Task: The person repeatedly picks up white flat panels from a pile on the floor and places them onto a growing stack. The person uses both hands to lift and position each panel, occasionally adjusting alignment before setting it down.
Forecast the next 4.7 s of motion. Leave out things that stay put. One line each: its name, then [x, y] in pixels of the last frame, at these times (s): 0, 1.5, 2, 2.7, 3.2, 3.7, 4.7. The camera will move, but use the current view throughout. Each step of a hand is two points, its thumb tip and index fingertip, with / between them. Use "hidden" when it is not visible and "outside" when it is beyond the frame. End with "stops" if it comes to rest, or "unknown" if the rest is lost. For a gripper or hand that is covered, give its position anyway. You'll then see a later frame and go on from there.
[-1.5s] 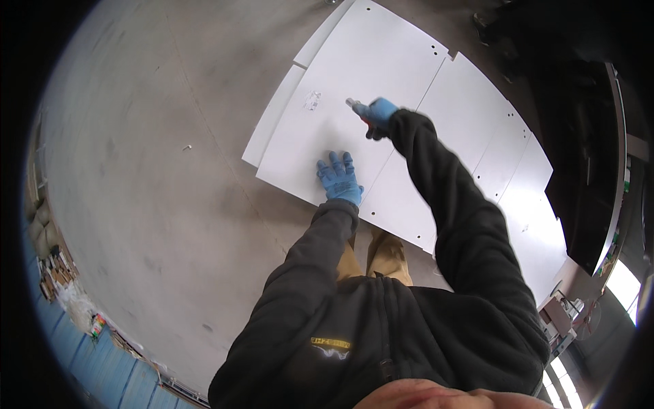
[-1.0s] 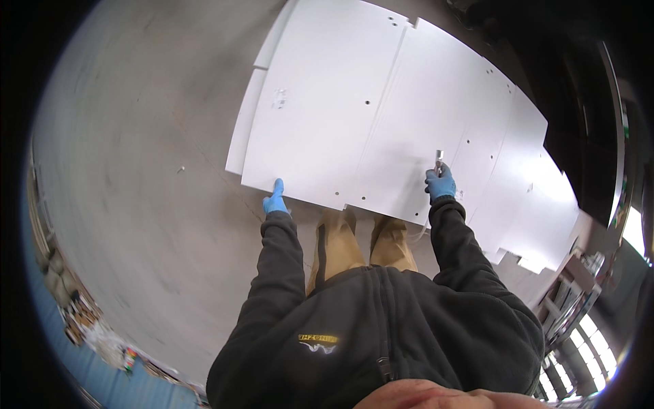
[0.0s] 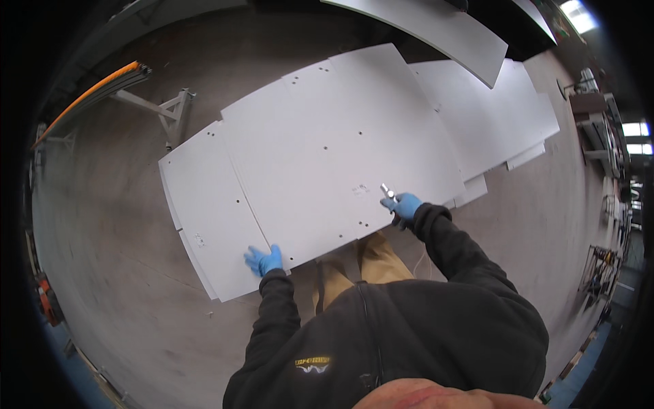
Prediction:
small metal hand tool with red handle: [390, 196] [463, 196] [496, 156] [487, 155] stops
plain white oblong panel: [414, 128] [414, 128] [467, 112] [473, 124] [464, 114] [457, 117] [458, 117]
left hand: [275, 248]/[249, 249] [365, 260]/[353, 239] [423, 207]/[418, 185] [457, 187]/[445, 158] [460, 187]/[447, 159] [407, 177]/[375, 170] [408, 185]/[378, 176]
right hand: [382, 202]/[391, 212] [458, 198]/[457, 206] [494, 164]/[495, 164] [487, 162]/[490, 154] stops

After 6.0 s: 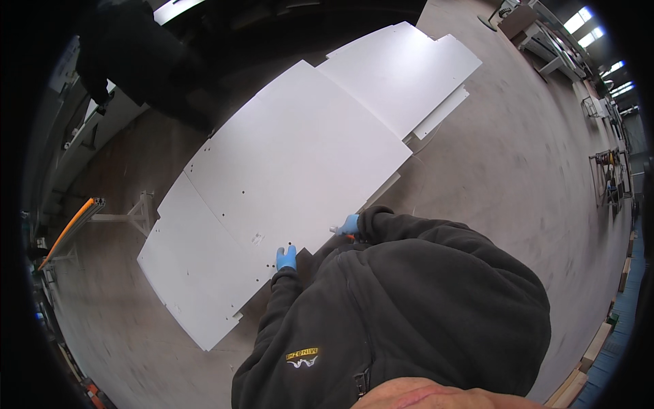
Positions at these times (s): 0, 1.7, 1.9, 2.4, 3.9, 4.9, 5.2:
small metal hand tool with red handle: [340, 232] [343, 234] [344, 235] [339, 243] [247, 305] [232, 336] [229, 336]
left hand: [292, 247]/[283, 248] [300, 256]/[298, 258] [301, 257]/[298, 259] [302, 265]/[299, 267] [196, 334]/[198, 335] [173, 286]/[177, 288] [174, 286]/[179, 289]
right hand: [332, 235]/[349, 235] [345, 242]/[352, 238] [345, 243]/[355, 238] [343, 251]/[351, 243] [248, 309]/[257, 303] [231, 340]/[239, 337] [228, 338]/[236, 336]

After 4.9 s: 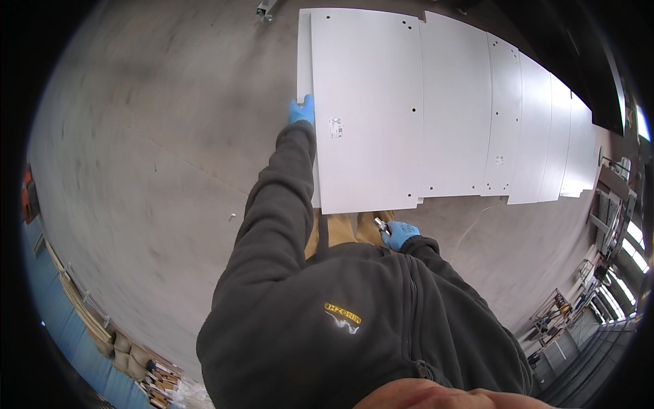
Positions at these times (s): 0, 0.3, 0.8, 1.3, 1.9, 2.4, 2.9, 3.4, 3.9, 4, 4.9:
small metal hand tool with red handle: [382, 226] [378, 222] [386, 215] [413, 223] [437, 219] hidden hidden hidden hidden hidden [465, 169]
white square panel with corner holes: hidden hidden hidden outside outside outside [402, 108] [400, 100] [403, 99] [402, 98] [398, 102]
left hand: [309, 96]/[297, 101] [307, 97]/[296, 104] [307, 107]/[285, 102] [366, 174]/[353, 147] [373, 183]/[348, 170] [322, 185]/[303, 183] [324, 177]/[300, 172] [323, 169]/[297, 165] [329, 168]/[311, 169] [328, 169]/[311, 169] [321, 167]/[295, 163]
right hand: [383, 231]/[390, 231] [380, 227]/[386, 228] [390, 223]/[391, 224] [415, 232]/[415, 232] [439, 229]/[442, 225] [429, 227]/[434, 220] [425, 231]/[431, 224] [427, 229]/[432, 226] [428, 231]/[432, 228] [428, 230]/[432, 227] [462, 182]/[465, 175]

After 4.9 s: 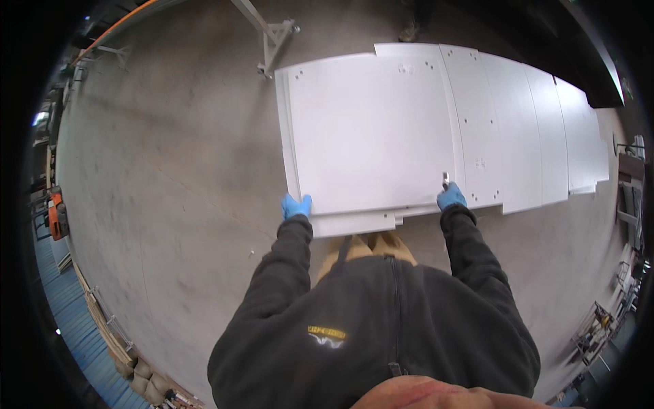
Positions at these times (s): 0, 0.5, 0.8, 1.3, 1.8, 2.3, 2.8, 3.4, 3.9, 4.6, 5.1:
small metal hand tool with red handle: [446, 182] [453, 173] [451, 172] [452, 173] [451, 173] [445, 171] [447, 185] [429, 217] [425, 230] [412, 243] [441, 236]
left hand: [310, 197]/[291, 196] [316, 188]/[294, 193] [317, 189]/[295, 194] [317, 193]/[295, 197] [317, 195]/[297, 198] [319, 197]/[297, 198] [327, 191]/[300, 189] [352, 202]/[331, 199] [339, 209]/[321, 206] [336, 208]/[324, 204] [347, 211]/[335, 210]
right hand: [444, 195]/[448, 188] [448, 182]/[454, 171] [443, 180]/[450, 167] [442, 180]/[448, 175] [440, 180]/[446, 176] [439, 179]/[447, 174] [442, 195]/[447, 190] [427, 229]/[431, 218] [424, 238]/[427, 232] [413, 252]/[415, 246] [442, 246]/[444, 240]

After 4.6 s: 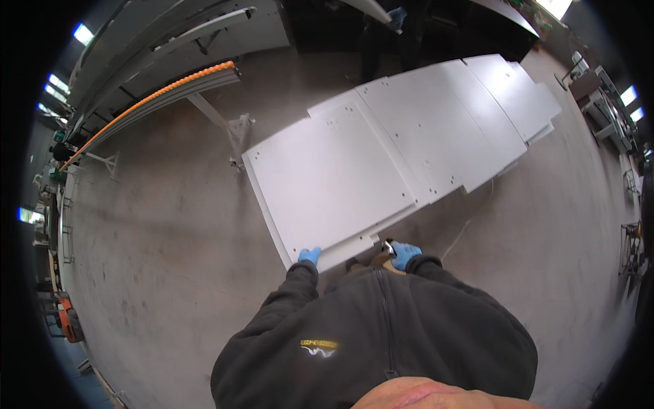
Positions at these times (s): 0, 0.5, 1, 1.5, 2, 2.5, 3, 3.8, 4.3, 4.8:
small metal hand tool with red handle: [389, 248] [412, 231] [429, 221] [431, 209] [428, 210] [429, 219] [431, 227] [431, 232] [442, 236] [442, 235]
left hand: [319, 248]/[309, 251] [328, 247]/[320, 252] [364, 226]/[351, 231] [362, 237]/[349, 245] [368, 227]/[358, 233] [363, 238]/[358, 245] [354, 229]/[341, 233] [340, 233]/[334, 241] [352, 227]/[346, 236] [352, 227]/[345, 236]
right hand: [393, 256]/[394, 250] [416, 239]/[416, 234] [433, 228]/[427, 219] [436, 218]/[432, 211] [434, 220]/[431, 214] [434, 229]/[431, 222] [431, 241]/[433, 234] [434, 241]/[435, 238] [444, 247]/[445, 243] [445, 246]/[444, 242]

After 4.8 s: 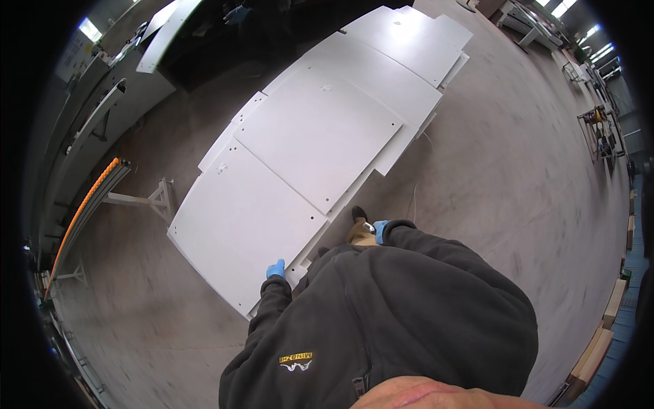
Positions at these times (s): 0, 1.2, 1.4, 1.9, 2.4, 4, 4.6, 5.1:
small metal hand tool with red handle: [370, 227] [446, 179] [441, 180] [433, 158] [423, 109] [406, 101] [435, 135] [435, 148]
narrow white panel with drilled holes: [169, 31] [169, 31] [169, 31] [169, 31] [373, 74] [367, 77] stops
left hand: [282, 260]/[282, 269] [360, 192]/[354, 198] [356, 191]/[352, 198] [352, 181]/[347, 190] [383, 141]/[376, 148] [424, 120]/[406, 125] [380, 175]/[373, 181] [381, 181]/[375, 188]
right hand: [377, 238]/[376, 233] [450, 189]/[449, 186] [446, 189]/[444, 187] [437, 166]/[437, 166] [424, 113]/[428, 114] [412, 103]/[409, 101] [438, 137]/[437, 139] [441, 153]/[440, 154]

